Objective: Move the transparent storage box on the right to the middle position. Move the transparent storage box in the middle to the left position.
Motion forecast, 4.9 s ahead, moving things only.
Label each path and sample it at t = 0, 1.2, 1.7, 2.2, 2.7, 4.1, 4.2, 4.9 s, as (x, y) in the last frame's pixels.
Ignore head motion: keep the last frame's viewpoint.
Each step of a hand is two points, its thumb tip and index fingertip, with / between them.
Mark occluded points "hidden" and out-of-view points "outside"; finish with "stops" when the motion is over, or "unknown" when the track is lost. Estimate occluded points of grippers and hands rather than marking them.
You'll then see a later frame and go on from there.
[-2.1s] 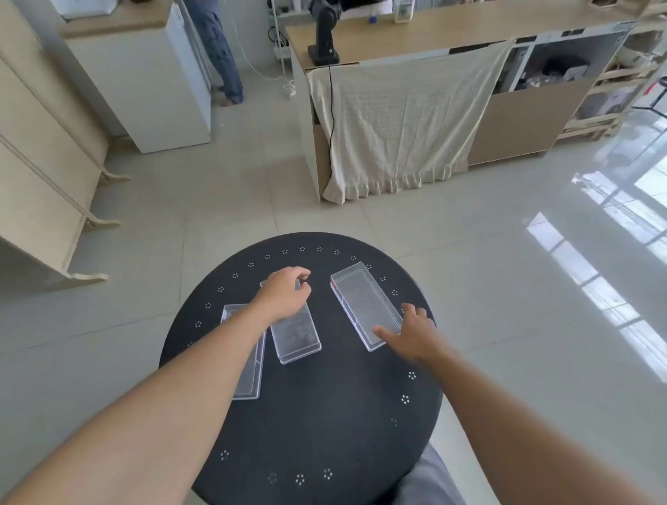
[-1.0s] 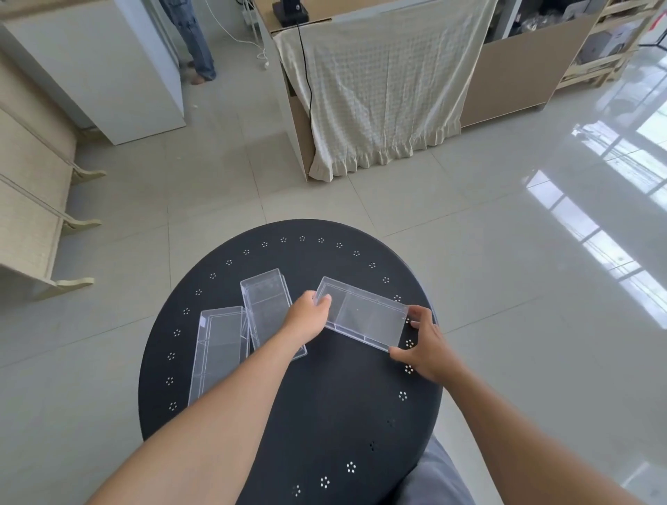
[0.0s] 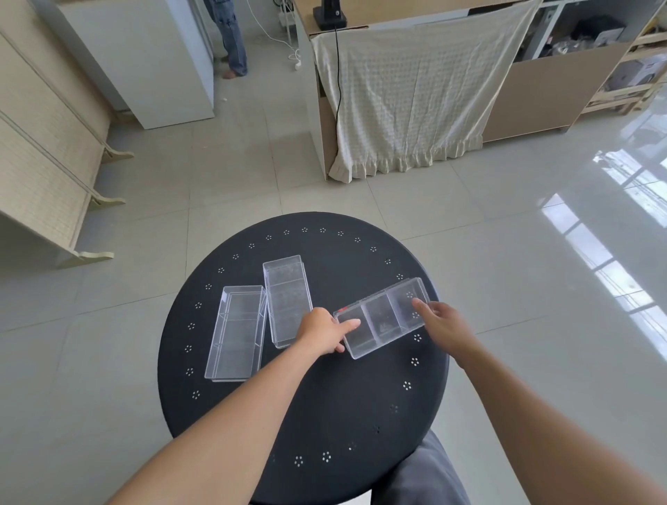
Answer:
transparent three-compartment storage box: (289, 301) (284, 310) (279, 326) (265, 340) (266, 350) (273, 367) stops
transparent three-compartment storage box: (237, 333) (237, 333) (237, 333) (237, 333) (237, 333) (237, 333) (237, 333) (227, 321)
left hand: (358, 322)/(337, 337) (283, 355)/(283, 338) (261, 369)/(253, 353) (233, 384)/(211, 377) (240, 397)/(220, 385) (223, 393)/(219, 365) (223, 392)/(222, 367) (184, 376)/(167, 364)
right hand: (415, 298)/(422, 309) (317, 301)/(324, 276) (309, 320)/(316, 295) (294, 348)/(303, 337) (290, 367)/(307, 341) (281, 374)/(285, 342) (281, 371)/(286, 345) (242, 325)/(255, 304)

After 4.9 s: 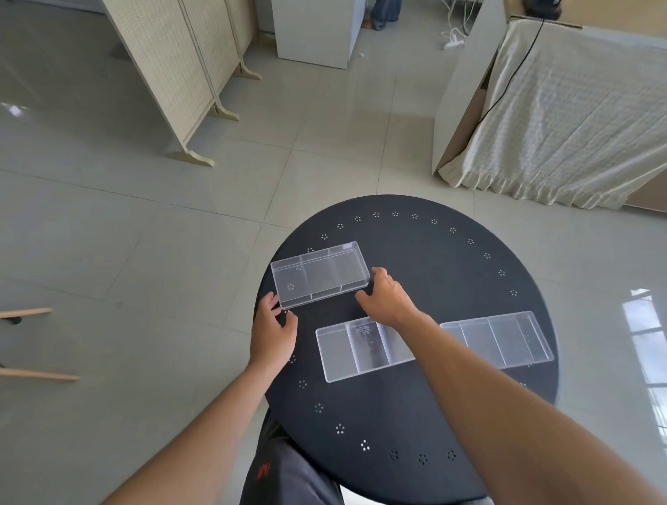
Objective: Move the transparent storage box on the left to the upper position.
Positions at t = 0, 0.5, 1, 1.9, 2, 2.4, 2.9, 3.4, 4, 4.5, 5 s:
transparent three-compartment storage box: (320, 275) (329, 271) (348, 284) (355, 284) (355, 284) (354, 268) (358, 236) stops
left hand: (288, 313)/(274, 294) (281, 311)/(277, 282) (300, 297)/(300, 279) (316, 297)/(313, 271) (321, 304)/(320, 277) (319, 290)/(318, 263) (338, 262)/(323, 231) (342, 249)/(321, 221) (342, 258)/(336, 231) (339, 331)/(337, 298) (356, 363)/(335, 327)
right hand: (361, 291)/(373, 276) (369, 288)/(382, 269) (383, 289)/(402, 267) (374, 307)/(378, 283) (376, 307)/(382, 285) (379, 293)/(383, 264) (374, 259)/(385, 233) (373, 251)/(385, 227) (379, 261)/(390, 238) (397, 322)/(401, 293) (401, 355)/(399, 321)

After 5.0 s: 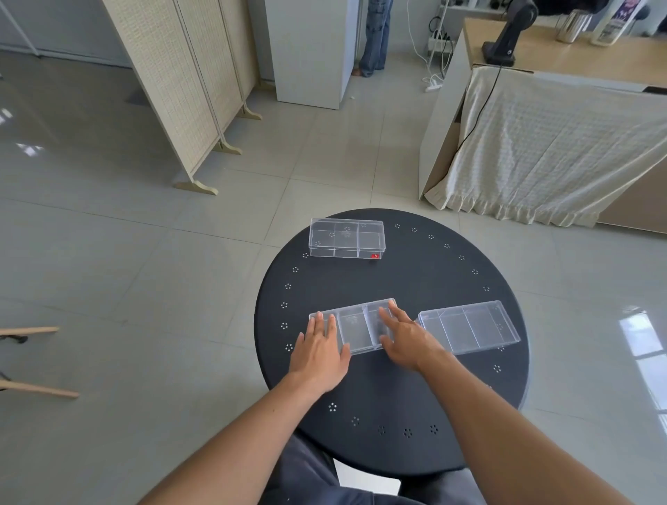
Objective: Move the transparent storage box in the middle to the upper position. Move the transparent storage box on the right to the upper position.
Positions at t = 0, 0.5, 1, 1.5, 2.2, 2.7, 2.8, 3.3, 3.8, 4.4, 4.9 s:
transparent three-compartment storage box: (469, 328) (469, 328) (469, 328) (469, 328) (469, 328) (469, 328) (464, 329) (448, 329) (391, 329) (350, 323) (347, 317)
transparent three-compartment storage box: (353, 328) (351, 302) (349, 280) (346, 276) stops
left hand: (345, 342)/(327, 313) (332, 314)/(327, 284) (321, 291)/(325, 263) (317, 287)/(324, 258) (327, 280)/(321, 254) (393, 316)/(394, 292) (411, 328)/(414, 303) (419, 350)/(422, 319) (362, 340)/(363, 317) (327, 339)/(322, 313) (334, 333)/(321, 304)
right hand: (384, 337)/(383, 309) (369, 313)/(379, 288) (365, 290)/(375, 267) (362, 286)/(374, 264) (362, 282)/(373, 259) (446, 307)/(461, 291) (465, 316)/(479, 300) (461, 337)/(471, 321) (413, 339)/(416, 335) (378, 339)/(382, 319) (368, 329)/(375, 308)

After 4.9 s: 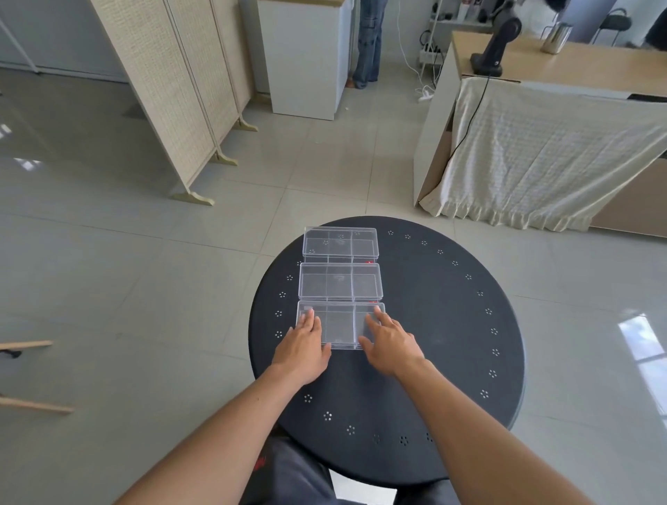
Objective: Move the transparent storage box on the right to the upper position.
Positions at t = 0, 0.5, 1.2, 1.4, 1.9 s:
transparent three-compartment storage box: (341, 325) (339, 318) (339, 312) stops
left hand: (328, 340)/(314, 312) (325, 332)/(313, 305) (328, 327)/(315, 300) stops
right hand: (362, 336)/(369, 315) (359, 330)/(366, 309) (360, 323)/(366, 302) stops

